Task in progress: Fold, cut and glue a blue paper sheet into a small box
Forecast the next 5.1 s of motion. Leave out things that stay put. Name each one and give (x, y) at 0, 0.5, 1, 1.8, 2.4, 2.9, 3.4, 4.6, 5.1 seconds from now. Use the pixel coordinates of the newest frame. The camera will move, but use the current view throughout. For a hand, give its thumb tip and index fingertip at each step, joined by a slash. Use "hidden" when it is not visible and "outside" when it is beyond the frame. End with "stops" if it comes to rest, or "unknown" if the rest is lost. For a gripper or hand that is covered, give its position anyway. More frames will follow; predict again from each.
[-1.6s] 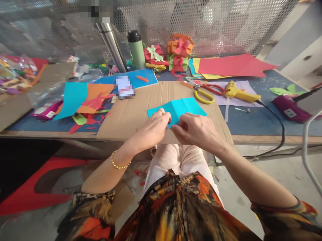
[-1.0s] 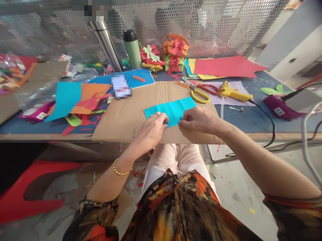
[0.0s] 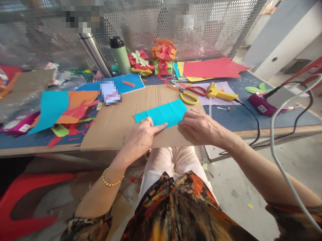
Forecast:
left hand: (157, 128)/(167, 125) (156, 128)/(166, 126) (156, 128)/(166, 125) (156, 128)/(166, 125) (155, 128)/(166, 125) (169, 148)/(163, 129) (169, 149)/(158, 127) (156, 124)/(154, 128) (164, 125)/(163, 127)
right hand: (181, 125)/(179, 130) (192, 113)/(192, 117) (186, 119)/(195, 120) (189, 117)/(197, 119) (185, 130)/(181, 125) (185, 130)/(181, 126) (183, 130)/(182, 128) (180, 122)/(184, 127) (181, 122)/(181, 128)

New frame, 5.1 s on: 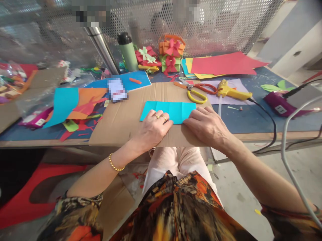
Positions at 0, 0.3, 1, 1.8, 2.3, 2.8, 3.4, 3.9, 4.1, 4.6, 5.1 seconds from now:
left hand: (169, 123)/(169, 125) (166, 122)/(167, 123) (165, 124)/(165, 129) (168, 123)/(160, 129) (167, 123)/(162, 128) (169, 121)/(169, 125) (173, 127)/(180, 120) (173, 129)/(183, 123) stops
right hand: (188, 121)/(188, 127) (194, 122)/(189, 126) (191, 121)/(192, 127) (192, 121)/(195, 125) (192, 121)/(193, 121) (194, 121)/(195, 121) (194, 120)/(195, 121) (206, 111)/(199, 112) (204, 122)/(196, 122) (205, 128)/(201, 131) (204, 129)/(196, 128)

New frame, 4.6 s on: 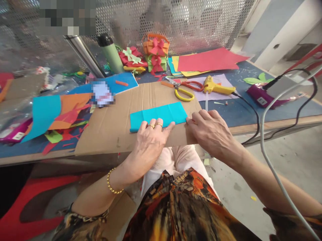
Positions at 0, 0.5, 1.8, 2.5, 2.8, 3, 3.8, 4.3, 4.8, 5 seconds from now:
left hand: (161, 131)/(171, 123) (162, 130)/(172, 123) (150, 144)/(159, 130) (133, 148)/(143, 134) (126, 150)/(131, 135) (156, 142)/(149, 126) (166, 150)/(157, 126) (159, 148)/(156, 126) (161, 150)/(156, 125) (156, 144)/(148, 126)
right hand: (193, 126)/(190, 129) (192, 127)/(185, 127) (175, 132)/(168, 128) (176, 132)/(168, 127) (176, 132)/(169, 128) (175, 132)/(170, 129) (177, 131)/(170, 128) (198, 127)/(195, 132) (173, 136)/(173, 135) (169, 140)/(175, 138)

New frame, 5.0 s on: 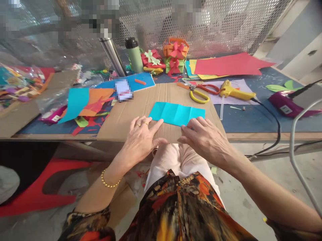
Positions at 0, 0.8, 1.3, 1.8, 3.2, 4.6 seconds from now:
left hand: (168, 138)/(161, 121) (164, 122)/(154, 123) (153, 122)/(147, 120) (144, 112)/(144, 113) (174, 131)/(176, 131) (173, 130)/(175, 131)
right hand: (181, 137)/(186, 135) (183, 133)/(188, 135) (183, 134)/(188, 135) (183, 134)/(188, 135) (185, 125)/(195, 128) (205, 114)/(214, 117)

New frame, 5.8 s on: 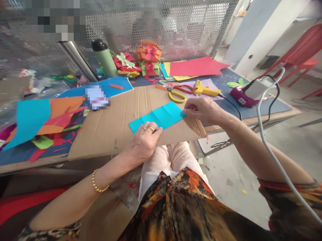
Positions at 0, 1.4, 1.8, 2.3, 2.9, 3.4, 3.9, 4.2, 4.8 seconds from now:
left hand: (159, 134)/(161, 131) (171, 149)/(163, 128) (166, 148)/(158, 124) (168, 144)/(151, 128) (178, 151)/(165, 126) (176, 147)/(166, 125) (174, 143)/(164, 126) (174, 144)/(161, 125) (167, 147)/(150, 126)
right hand: (185, 111)/(188, 112) (189, 118)/(188, 122) (174, 135)/(176, 126) (173, 143)/(172, 124) (171, 142)/(173, 123) (180, 137)/(183, 123) (167, 146)/(167, 126) (176, 140)/(178, 122) (173, 140)/(178, 124)

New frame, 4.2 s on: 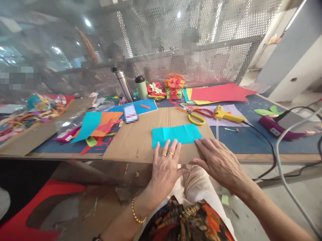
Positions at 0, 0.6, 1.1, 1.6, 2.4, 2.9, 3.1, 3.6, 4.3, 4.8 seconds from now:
creased turquoise paper strip: (177, 135) (178, 136) (176, 136) (175, 137) (172, 134) (171, 133) (170, 134) (168, 133) stops
left hand: (189, 165)/(178, 143) (182, 166)/(168, 142) (183, 162)/(177, 144) (166, 165)/(159, 144) (193, 157)/(184, 142) (192, 156)/(184, 144) (192, 158)/(184, 142) (192, 157)/(183, 142) (193, 157)/(183, 143) (193, 157)/(184, 139)
right hand: (192, 161)/(195, 143) (189, 161)/(195, 145) (184, 164)/(185, 148) (198, 154)/(193, 143) (199, 144)/(199, 147) (196, 143)/(200, 151) (195, 142)/(197, 147) (186, 134)/(189, 135) stops

